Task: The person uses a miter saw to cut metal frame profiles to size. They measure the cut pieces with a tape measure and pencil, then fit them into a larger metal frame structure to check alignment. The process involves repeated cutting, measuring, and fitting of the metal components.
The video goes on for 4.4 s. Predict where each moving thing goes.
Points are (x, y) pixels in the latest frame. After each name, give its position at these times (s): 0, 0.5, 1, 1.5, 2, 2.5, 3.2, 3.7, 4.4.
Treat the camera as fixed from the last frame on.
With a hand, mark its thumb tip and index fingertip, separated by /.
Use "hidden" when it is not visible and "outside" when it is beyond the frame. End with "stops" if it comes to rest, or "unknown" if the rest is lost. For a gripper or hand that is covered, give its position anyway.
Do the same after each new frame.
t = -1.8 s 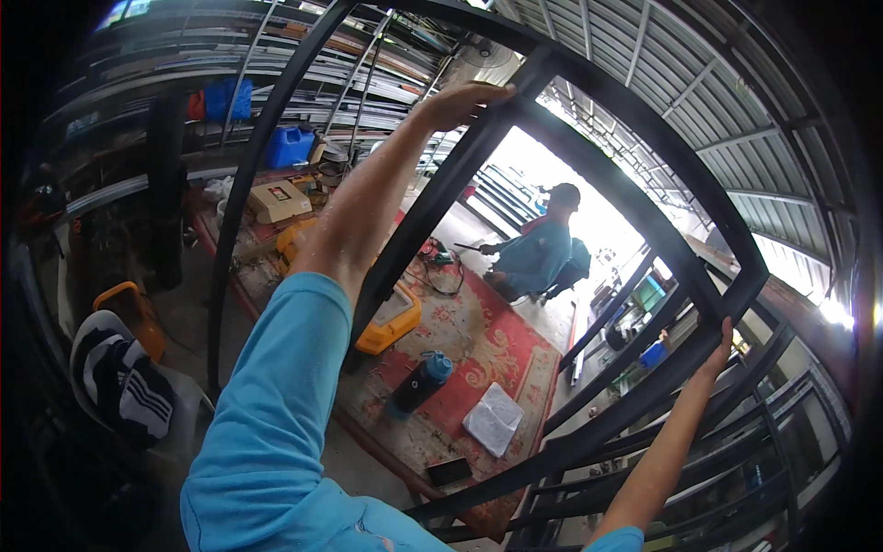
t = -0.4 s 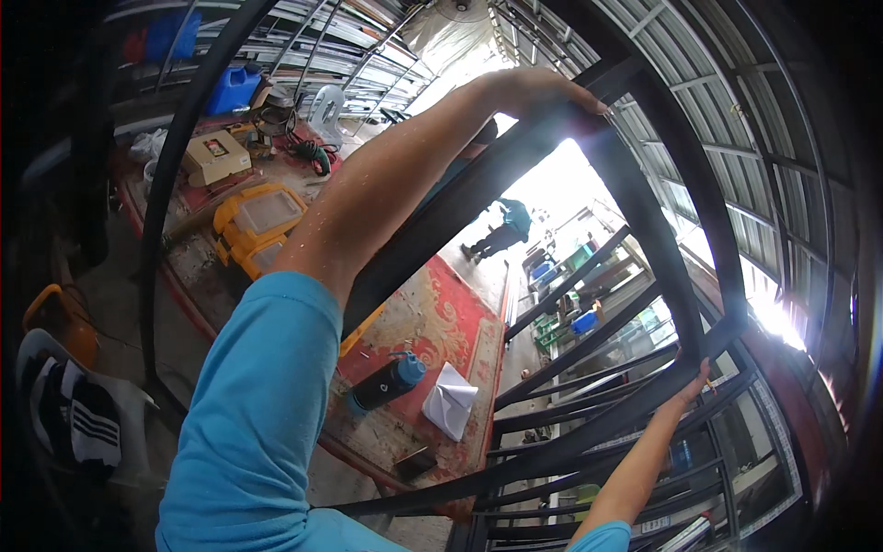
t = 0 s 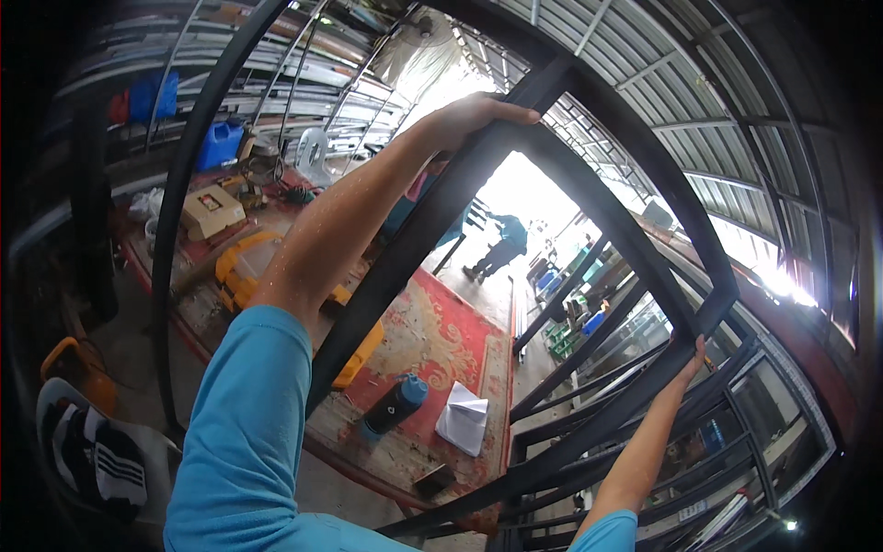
short black metal profile with orange film: (618, 218) (619, 224) (608, 228) (612, 228) (621, 236) (612, 222) stops
yellow pencil: hidden hidden hidden (686, 342) hidden hidden (699, 352) (703, 356) (711, 363)
left hand: (534, 115)/(530, 132) (540, 120)/(539, 134) (455, 107)/(470, 94) (470, 79)/(468, 100) (469, 79)/(475, 101) (457, 78)/(466, 94) (503, 98)/(510, 126) (498, 90)/(520, 138) (511, 108)/(524, 138)
right hand: (703, 337)/(693, 323) (700, 339)/(690, 326) (686, 326)/(677, 316) (680, 320)/(676, 310) (699, 327)/(683, 311) (687, 320)/(676, 309) (696, 329)/(683, 318) (700, 332)/(688, 318) (706, 338)/(694, 326)

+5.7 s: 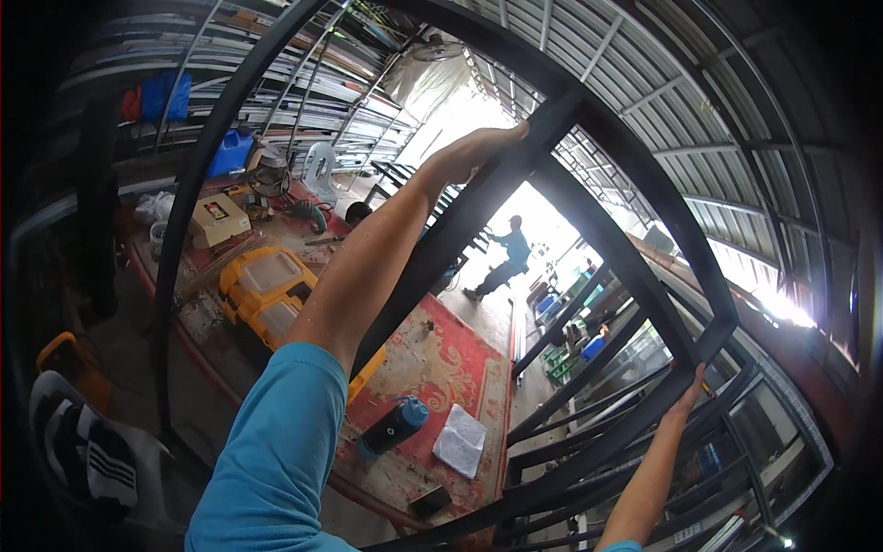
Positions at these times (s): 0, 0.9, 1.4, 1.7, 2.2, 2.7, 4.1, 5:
yellow pencil: (706, 388) (707, 386) (702, 379) (699, 375) (693, 367) (695, 368) hidden hidden
left hand: (524, 129)/(528, 159) (536, 154)/(536, 166) (513, 134)/(513, 156) (494, 125)/(492, 148) (484, 118)/(481, 142) (459, 101)/(461, 118) (463, 98)/(464, 116) (455, 97)/(459, 114)
right hand: (703, 364)/(690, 350) (702, 363)/(692, 353) (693, 356)/(683, 346) (691, 350)/(682, 345) (686, 346)/(679, 337) (690, 348)/(682, 338) (690, 355)/(674, 340) (693, 343)/(687, 331)

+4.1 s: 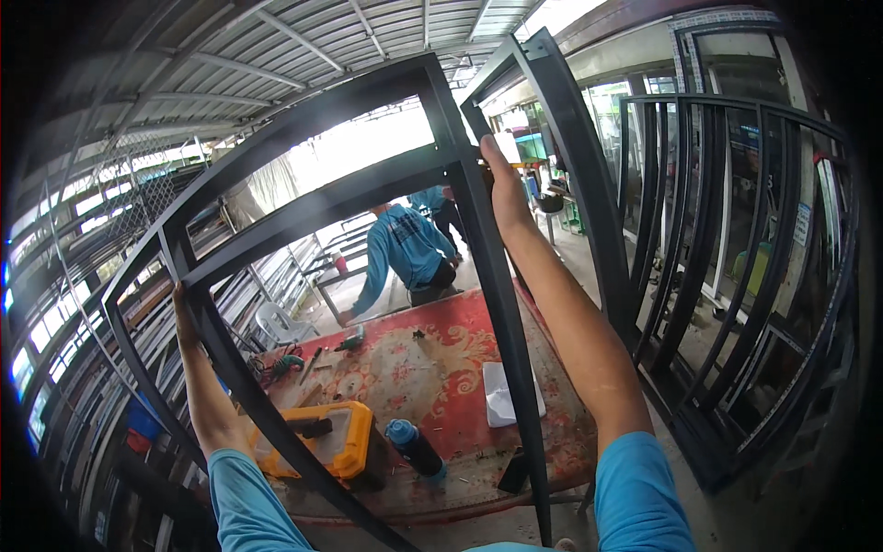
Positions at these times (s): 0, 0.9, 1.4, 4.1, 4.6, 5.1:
short black metal profile with orange film: (320, 207) (312, 206) (300, 219) hidden hidden (340, 187)
yellow pencil: hidden hidden hidden (522, 132) (490, 235) (487, 215)
left hand: (175, 281)/(193, 277) (178, 280)/(195, 275) (196, 274)/(215, 273) unknown
right hand: (486, 141)/(457, 155) (463, 134)/(456, 131) (497, 128)/(491, 134) (489, 112)/(475, 125) (476, 220)/(465, 203) (475, 200)/(463, 183)

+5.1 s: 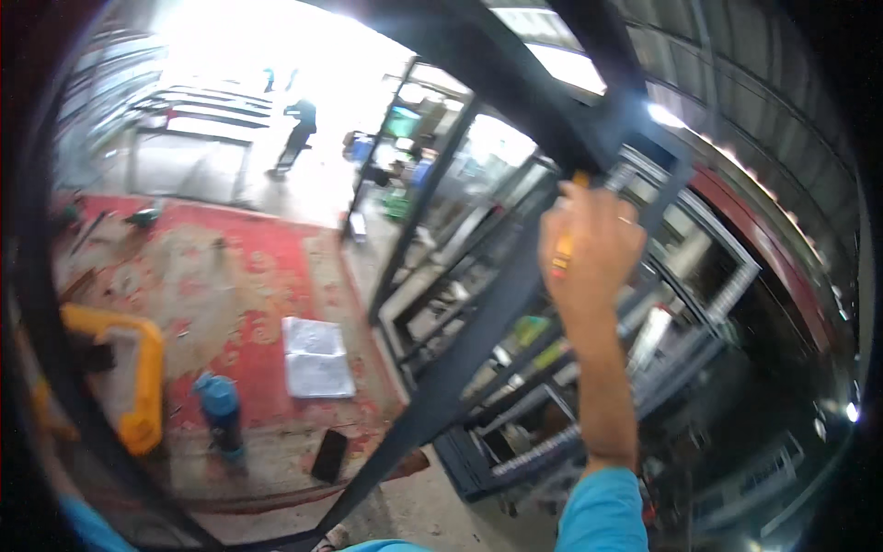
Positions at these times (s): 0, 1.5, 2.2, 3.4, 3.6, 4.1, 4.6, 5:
short black metal profile with orange film: (462, 48) (323, 10) (353, 29) (384, 34) (401, 40) (404, 46) (414, 49) (402, 44)

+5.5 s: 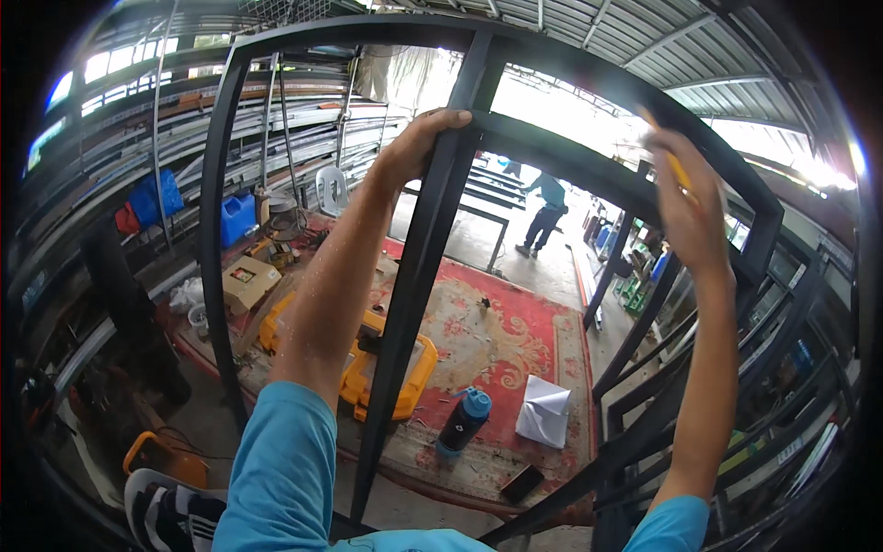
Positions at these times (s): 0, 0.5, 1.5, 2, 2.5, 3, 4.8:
short black metal profile with orange film: (621, 184) (618, 184) (623, 179) (626, 188) (626, 188) (626, 188) (666, 208)
left hand: (467, 116)/(482, 130) (475, 111)/(483, 115) (480, 107)/(483, 109) (463, 102)/(471, 116) (451, 101)/(456, 128) (423, 96)/(437, 117) (631, 207)/(637, 173)
right hand: (661, 155)/(656, 136) (783, 281)/(776, 276) (758, 267)/(738, 259) (751, 271)/(740, 262) (748, 267)/(734, 259) (750, 268)/(729, 260) (744, 263)/(729, 255)

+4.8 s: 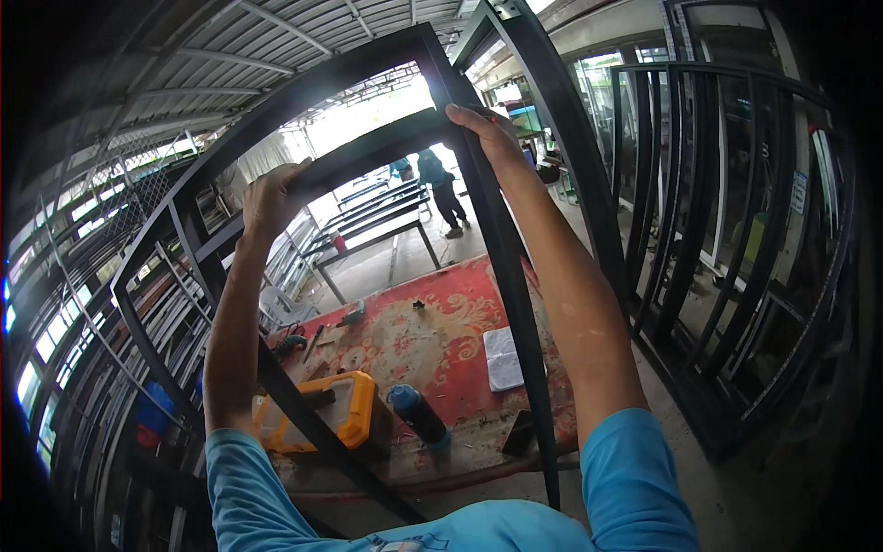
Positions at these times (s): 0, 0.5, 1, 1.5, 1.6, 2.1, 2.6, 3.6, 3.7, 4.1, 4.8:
short black metal profile with orange film: (331, 168) (357, 209) (408, 320) (589, 513) (620, 534) hidden hidden hidden hidden hidden hidden
yellow pencil: hidden hidden (541, 227) (692, 510) (716, 538) hidden hidden hidden hidden hidden hidden
left hand: (320, 192)/(309, 165) (349, 229)/(337, 210) (404, 360)/(397, 341) (534, 543)/(548, 530) outside/(575, 548) unknown
right hand: (451, 111)/(447, 118) (455, 121)/(447, 125) (505, 226)/(514, 210) (671, 508)/(685, 479) (702, 532)/(709, 509) unknown

